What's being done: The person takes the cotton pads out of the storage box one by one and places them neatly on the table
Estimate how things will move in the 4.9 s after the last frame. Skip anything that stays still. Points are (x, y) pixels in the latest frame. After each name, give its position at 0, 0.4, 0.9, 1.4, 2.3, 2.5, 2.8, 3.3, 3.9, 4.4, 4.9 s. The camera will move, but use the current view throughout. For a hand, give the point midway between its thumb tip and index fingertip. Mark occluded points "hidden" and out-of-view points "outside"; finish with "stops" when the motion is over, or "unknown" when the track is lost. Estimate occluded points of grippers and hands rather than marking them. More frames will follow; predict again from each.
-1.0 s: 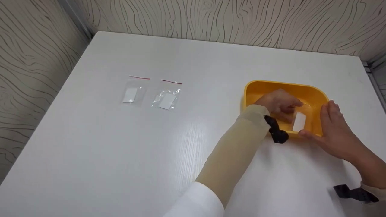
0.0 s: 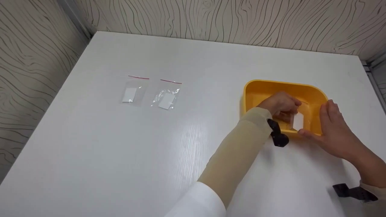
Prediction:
clear zip bag with white cotton pad: (299, 121) (301, 119) (301, 116) (300, 113) (302, 107) (302, 106) (301, 105) (300, 103) (297, 100) (291, 97) (284, 96)
left hand: (302, 114) (302, 111) (301, 109) (300, 107) (302, 101) (301, 100) (301, 99) (300, 97) (297, 94) (292, 92) (285, 90)

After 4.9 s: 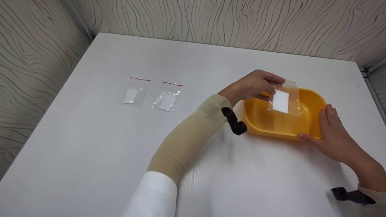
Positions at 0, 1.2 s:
clear zip bag with white cotton pad: (283, 99) (262, 97)
left hand: (285, 94) (265, 92)

